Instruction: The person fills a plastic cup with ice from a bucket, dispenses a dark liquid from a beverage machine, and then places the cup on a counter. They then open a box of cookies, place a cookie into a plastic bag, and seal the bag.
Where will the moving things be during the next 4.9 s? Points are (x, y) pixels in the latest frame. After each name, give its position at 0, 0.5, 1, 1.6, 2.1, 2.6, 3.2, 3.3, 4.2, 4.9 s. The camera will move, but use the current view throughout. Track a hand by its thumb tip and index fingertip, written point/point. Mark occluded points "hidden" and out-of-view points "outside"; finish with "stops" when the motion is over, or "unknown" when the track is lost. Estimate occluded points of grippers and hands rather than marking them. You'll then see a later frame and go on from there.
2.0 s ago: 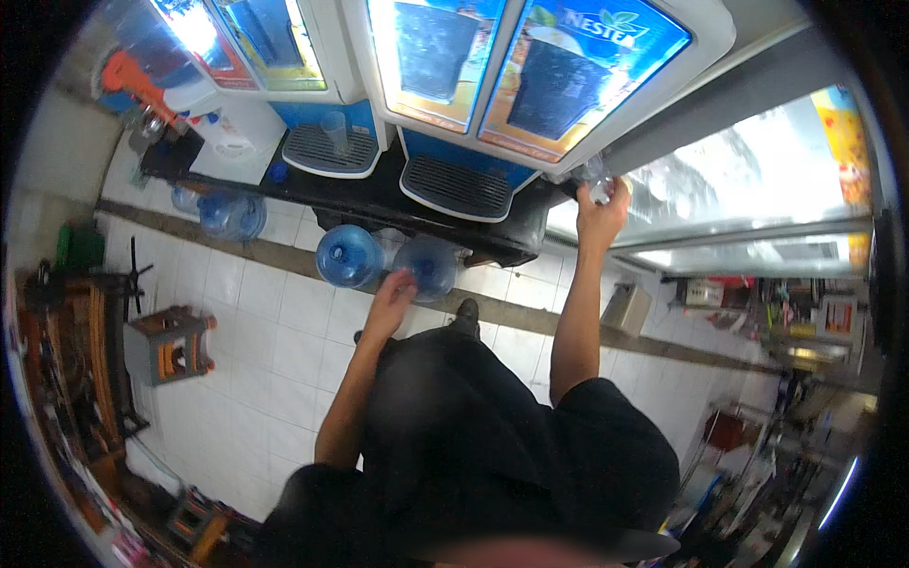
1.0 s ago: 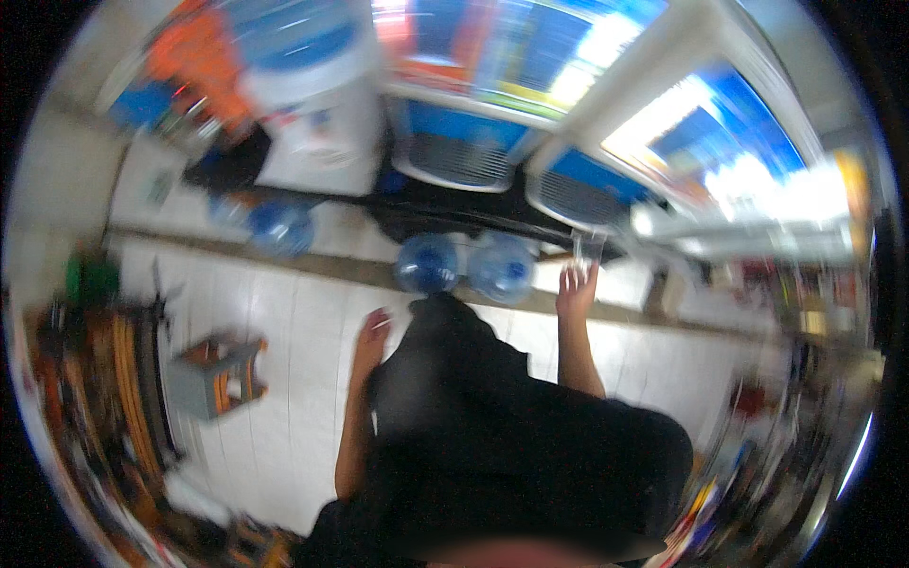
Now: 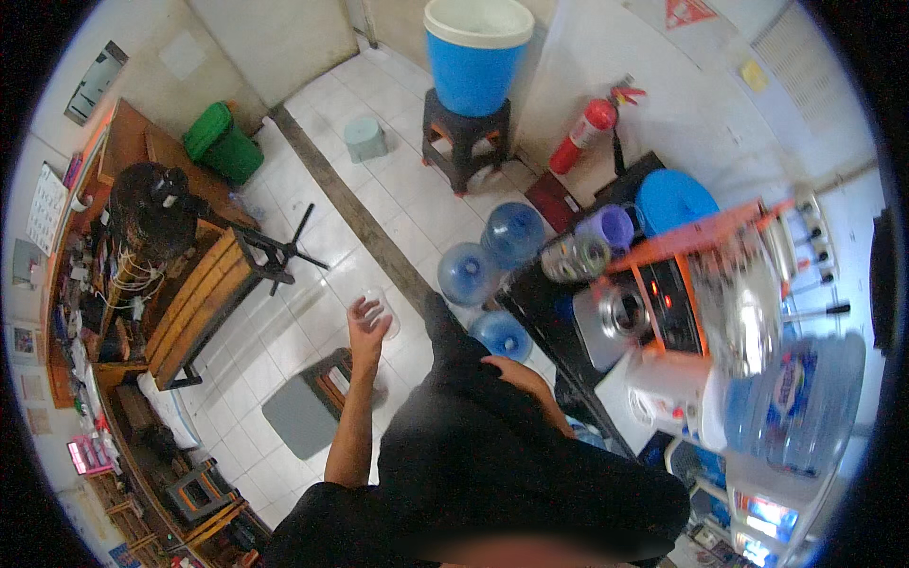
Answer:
clear plastic drink cup: (375, 315) (330, 173) (312, 94) (384, 55) (428, 23) (430, 17) (429, 17) (429, 14) (487, 17) (462, 6)
metal ice scoop: hidden (455, 21) (466, 46) (482, 55) (478, 76) (508, 38) (463, 65) (459, 65) (501, 17) (496, 33)
left hand: (387, 320)/(363, 302) (315, 346)/(301, 346) (322, 91)/(310, 88) (387, 52)/(379, 50) (424, 25)/(439, 23) (424, 14)/(442, 20) (426, 17)/(443, 19) (424, 16)/(441, 14) (468, 21)/(490, 10) (454, 9)/(473, 4)
right hand: (490, 380)/(481, 360) (483, 63)/(478, 55) (481, 57)/(484, 60) (480, 66)/(485, 70) (475, 86)/(477, 90) (504, 46)/(506, 50) (472, 63)/(479, 69) (473, 61)/(480, 68) (513, 11)/(519, 21) (511, 27)/(519, 37)

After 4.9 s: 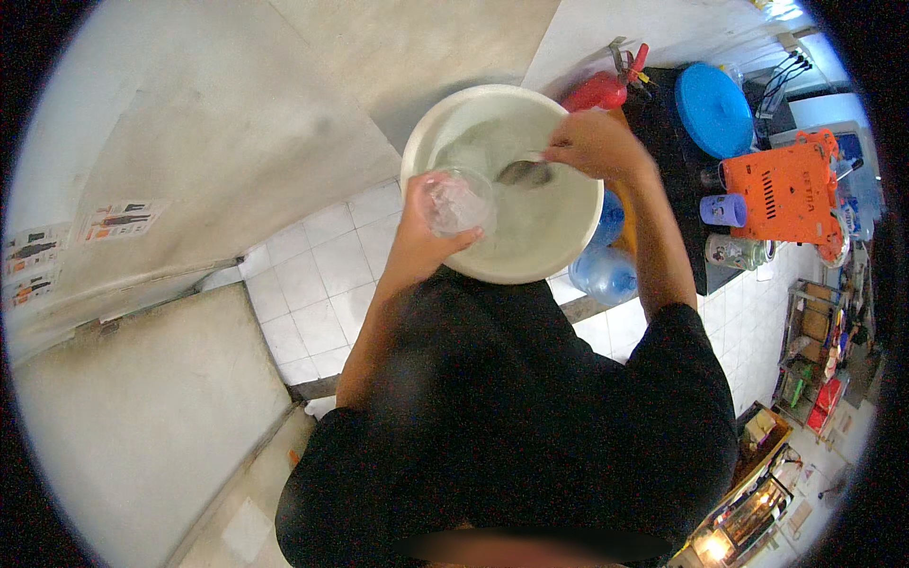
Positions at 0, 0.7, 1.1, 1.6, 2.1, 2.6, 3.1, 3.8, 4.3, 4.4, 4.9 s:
clear plastic drink cup: (456, 204) (358, 244) (411, 196) (465, 193) (482, 200) (469, 268) (452, 356) (562, 389) (714, 361) (724, 352) (780, 301)
metal ice scoop: (523, 173) (466, 209) (506, 159) (545, 169) (464, 192) (464, 192) (464, 192) hidden hidden hidden hidden
round blue bucket lid: (713, 109) (713, 109) (713, 109) (713, 109) (713, 109) (709, 108) (619, 136) (501, 187) stops
left hand: (475, 230)/(445, 177) (391, 248)/(340, 220) (434, 222)/(390, 170) (483, 216)/(455, 172) (506, 207)/(441, 170) (509, 254)/(426, 252) (484, 354)/(409, 348) (571, 391)/(555, 372) (713, 372)/(718, 340) (721, 364)/(729, 332) (775, 316)/(784, 279)
right hand: (546, 153)/(561, 150) (467, 201)/(479, 196) (536, 137)/(551, 150) (571, 160)/(587, 166) (702, 98)/(716, 94) (716, 102)/(724, 91) (637, 142)/(641, 106) (560, 355)/(554, 329) (727, 329)/(724, 321) (738, 307)/(735, 299) (764, 279)/(763, 272)

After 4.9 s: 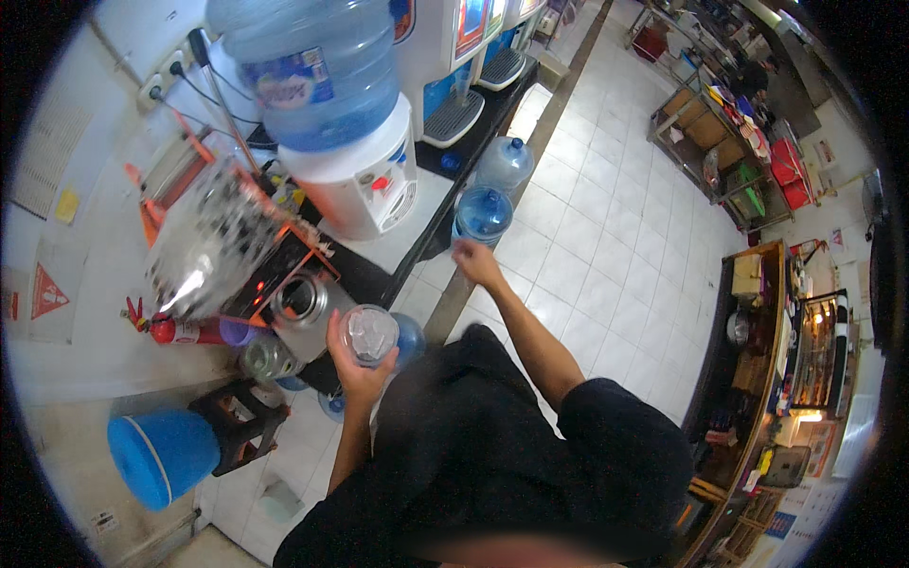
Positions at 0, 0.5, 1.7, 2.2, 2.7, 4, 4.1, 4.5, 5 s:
clear plastic drink cup: (368, 335) (433, 246) (526, 133) (513, 114) (506, 92) (496, 63) stops
small clear measuring cup: hidden (475, 65) (526, 23) (526, 23) (525, 23) (545, 23) (547, 23) (545, 30) (522, 28)
left hand: (394, 353)/(331, 312) (458, 246)/(404, 239) (539, 136)/(502, 131) (525, 117)/(490, 110) (520, 94)/(483, 85) (507, 69)/(475, 51) stops
right hand: (454, 255)/(456, 243) (444, 96)/(461, 81) (481, 52)/(486, 48) (481, 50)/(485, 44) (478, 53)/(485, 46) (509, 56)/(499, 44) (510, 55)/(499, 44) (509, 61)/(498, 50) (478, 52)/(482, 46)

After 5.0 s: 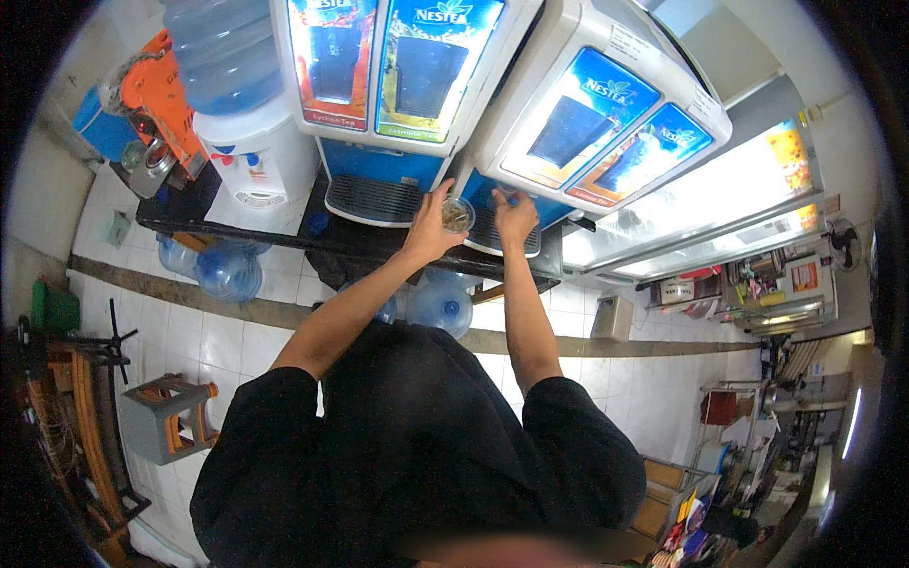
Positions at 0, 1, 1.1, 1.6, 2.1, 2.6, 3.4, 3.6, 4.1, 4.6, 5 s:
clear plastic drink cup: (456, 216) (455, 214) (458, 214) (467, 212) (456, 219) (344, 222) (124, 162) (129, 151) (145, 156) (154, 168) (154, 168)
small clear measuring cup: (507, 199) (512, 203) (514, 204) (495, 206) (479, 215) (408, 183) (387, 187) stops
patterned sealing film roll: hidden hidden hidden hidden hidden hidden (125, 85) (125, 85) (125, 85) (125, 85) (138, 65)
left hand: (464, 234)/(450, 178) (464, 232)/(448, 178) (467, 231)/(451, 177) (473, 231)/(460, 177) (465, 239)/(449, 185) (363, 240)/(328, 191) (139, 169)/(114, 149) (142, 161)/(119, 138) (150, 173)/(144, 133) (143, 156)/(134, 116) (139, 73)/(149, 28)
right hand: (494, 192)/(512, 195) (500, 200)/(517, 198) (500, 202)/(516, 200) (495, 224)/(509, 202) (490, 232)/(485, 205) (406, 196)/(417, 186) (297, 300)/(305, 299) (180, 229)/(184, 220) (141, 229)/(156, 215) (148, 212)/(159, 201) (141, 199)/(151, 193)

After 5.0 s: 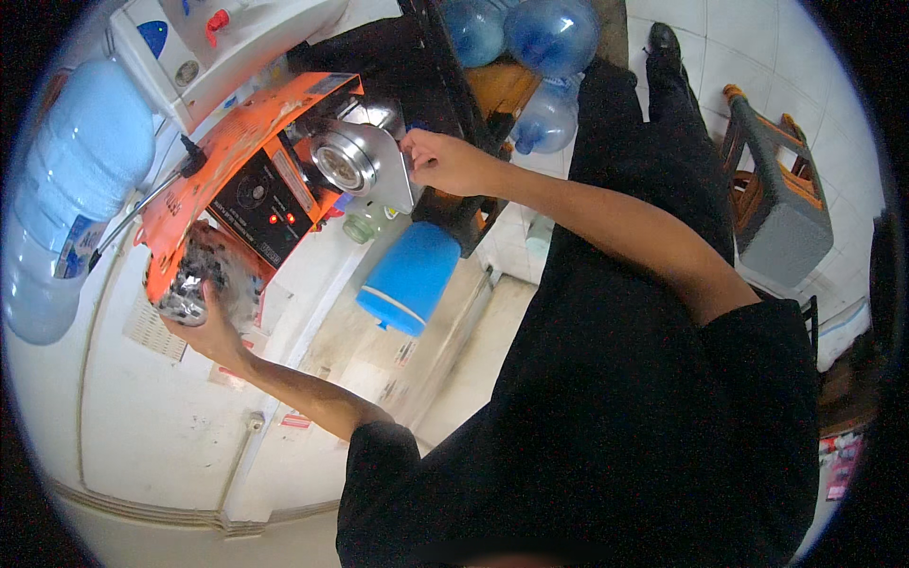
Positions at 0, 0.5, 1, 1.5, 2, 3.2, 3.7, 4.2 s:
metal sliding tray of the cup sealer: (364, 165) (364, 167) (362, 166) (327, 142) (293, 207) (293, 207) (293, 207) (320, 152)
patterned sealing film roll: (210, 284) (215, 289) (217, 284) (219, 268) (202, 305) stops
cup sealer lever with black grip: (97, 258) (97, 258) (97, 258) (97, 258) (97, 258) (167, 236) (97, 282) (113, 293)
left hand: (208, 277)/(163, 302) (183, 295)/(167, 286) (203, 319)/(180, 304) (190, 289)/(186, 257) (251, 312)/(201, 312) (219, 289)/(189, 296) (216, 298)/(193, 300) (358, 298)/(322, 295)
right hand: (412, 177)/(401, 159) (414, 179)/(405, 163) (412, 172)/(412, 174) (340, 141)/(358, 135) (143, 226)/(122, 216) (154, 276)/(141, 268) (95, 331)/(59, 308) (334, 106)/(336, 104)

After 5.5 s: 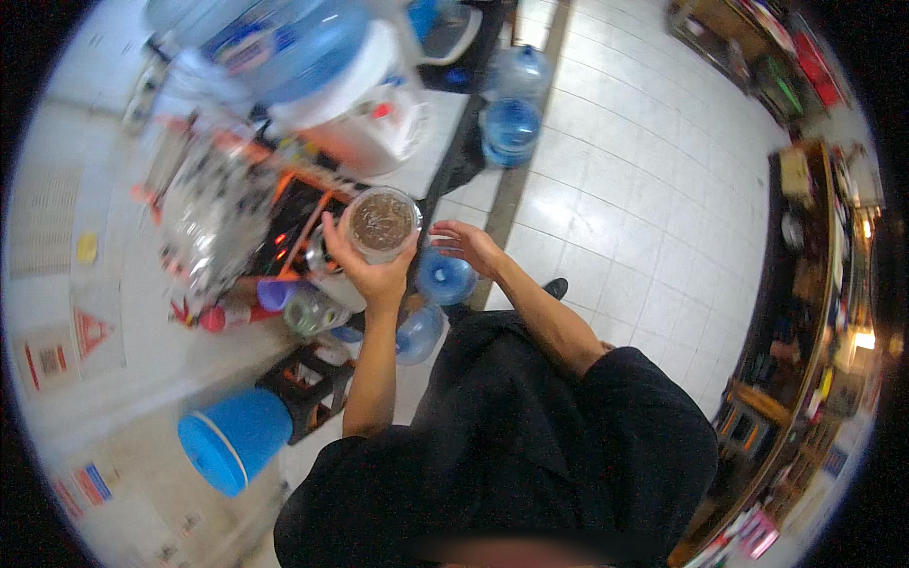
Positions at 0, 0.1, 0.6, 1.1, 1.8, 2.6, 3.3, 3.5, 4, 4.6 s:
clear plastic drink cup: (381, 224) (446, 207) (758, 226) (811, 274) (814, 335) (784, 438) (784, 461) stops
open blue and orange food box: hidden hidden hidden (840, 319) (840, 319) (840, 319) (831, 323) (832, 335) stops
small mint-green tool: hidden hidden hidden (795, 436) (795, 436) (777, 443) (762, 449) (763, 444) (766, 430) (792, 421)
left hand: (417, 234)/(322, 215) (492, 228)/(389, 182) (773, 264)/(791, 218) (817, 292)/(827, 281) (819, 351)/(825, 336) (802, 433)/(806, 433) (822, 336)/(823, 331) (857, 298)/(859, 295) unknown
right hand: (447, 217)/(432, 222) (503, 229)/(489, 209) (754, 254)/(759, 228) (782, 304)/(780, 296) (797, 375)/(795, 373) (804, 434)/(807, 437) (769, 442)/(769, 448) (764, 444)/(762, 450) (779, 427)/(773, 427) (800, 413)/(799, 420)

